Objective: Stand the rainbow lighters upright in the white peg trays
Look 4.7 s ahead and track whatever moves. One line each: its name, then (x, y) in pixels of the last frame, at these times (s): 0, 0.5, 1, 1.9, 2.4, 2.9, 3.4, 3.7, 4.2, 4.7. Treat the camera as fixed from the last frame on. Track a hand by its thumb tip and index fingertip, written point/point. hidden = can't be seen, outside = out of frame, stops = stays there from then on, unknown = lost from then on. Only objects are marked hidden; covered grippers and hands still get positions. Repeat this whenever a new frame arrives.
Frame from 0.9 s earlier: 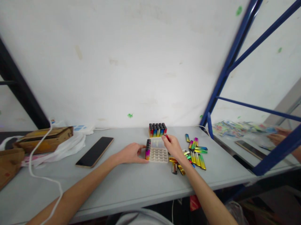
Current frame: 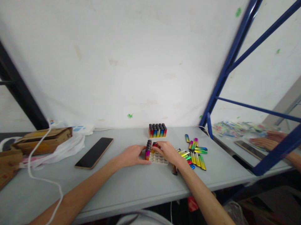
blue and gold lighter: (187, 138) (187, 138) (187, 138) (174, 142) (174, 133) (170, 139) (162, 140) (156, 145) (154, 146) (153, 147)
right hand: (153, 147)/(156, 151) (154, 148)/(155, 148) (155, 149)/(155, 147) (177, 144)/(172, 136) (170, 133)/(169, 134) (164, 136)/(168, 145) (159, 139)/(160, 144) (153, 146)/(158, 152) (155, 150)/(159, 151) (175, 152)/(172, 149)

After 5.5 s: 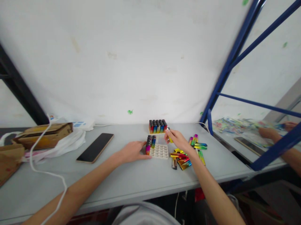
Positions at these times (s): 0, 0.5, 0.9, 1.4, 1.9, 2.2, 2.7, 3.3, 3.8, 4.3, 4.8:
silver and gold lighter: (169, 136) (166, 137) (165, 135) (154, 145) stops
red and gold lighter: hidden hidden hidden hidden hidden hidden (174, 153) (169, 132) (169, 130) (167, 136) (161, 140)
right hand: (166, 130)/(166, 138) (164, 130)/(168, 141) (165, 128)/(162, 139) (152, 142)/(155, 145) (153, 146)/(157, 148) (163, 143)/(164, 145) (174, 153)/(174, 153) (167, 130)/(168, 134) (165, 127)/(167, 136) (161, 133)/(165, 140) (155, 139)/(160, 145)

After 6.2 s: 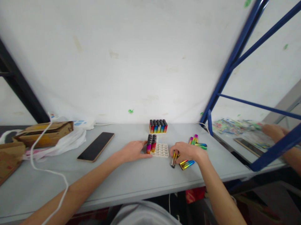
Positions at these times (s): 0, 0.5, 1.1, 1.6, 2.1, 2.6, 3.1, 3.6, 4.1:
silver and gold lighter: (174, 159) (166, 140) (171, 131) (169, 132) (167, 135) (166, 137) (163, 146) (157, 149) (157, 147)
right hand: (178, 165)/(171, 158) (166, 143)/(165, 143) (169, 126)/(168, 135) (165, 129)/(168, 132) unknown

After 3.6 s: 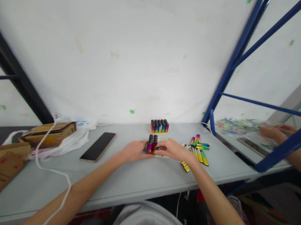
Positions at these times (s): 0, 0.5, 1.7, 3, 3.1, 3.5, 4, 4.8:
silver and gold lighter: hidden hidden (175, 137) (168, 136) (167, 135) (160, 144) (159, 141) (159, 141)
right hand: (155, 151)/(155, 152) (155, 151)/(158, 151) (176, 137)/(175, 136) (167, 128)/(169, 139) (166, 126)/(165, 138) (159, 137)/(160, 138) (158, 138)/(159, 138) (186, 148)/(181, 146)

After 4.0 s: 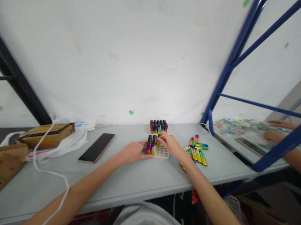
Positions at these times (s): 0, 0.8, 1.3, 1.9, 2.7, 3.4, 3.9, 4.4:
silver and gold lighter: hidden (184, 149) (177, 134) (173, 132) (168, 130) (159, 144) stops
right hand: (158, 139)/(158, 138) (185, 149)/(181, 146) (177, 135)/(176, 135) (171, 125)/(169, 132) (165, 129)/(167, 136) (159, 141)/(163, 148) (159, 142)/(161, 143) (190, 139)/(190, 137)

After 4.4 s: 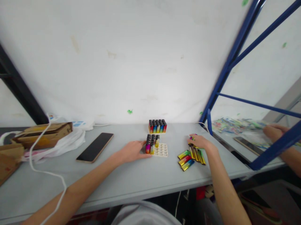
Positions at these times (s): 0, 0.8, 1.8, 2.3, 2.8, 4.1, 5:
green and gold lighter: hidden (176, 128) (172, 132) (170, 134) (167, 131) (161, 144) (158, 145)
pink and gold lighter: (191, 139) (176, 140) stops
right hand: (188, 139)/(189, 136) (174, 130)/(171, 128) unknown

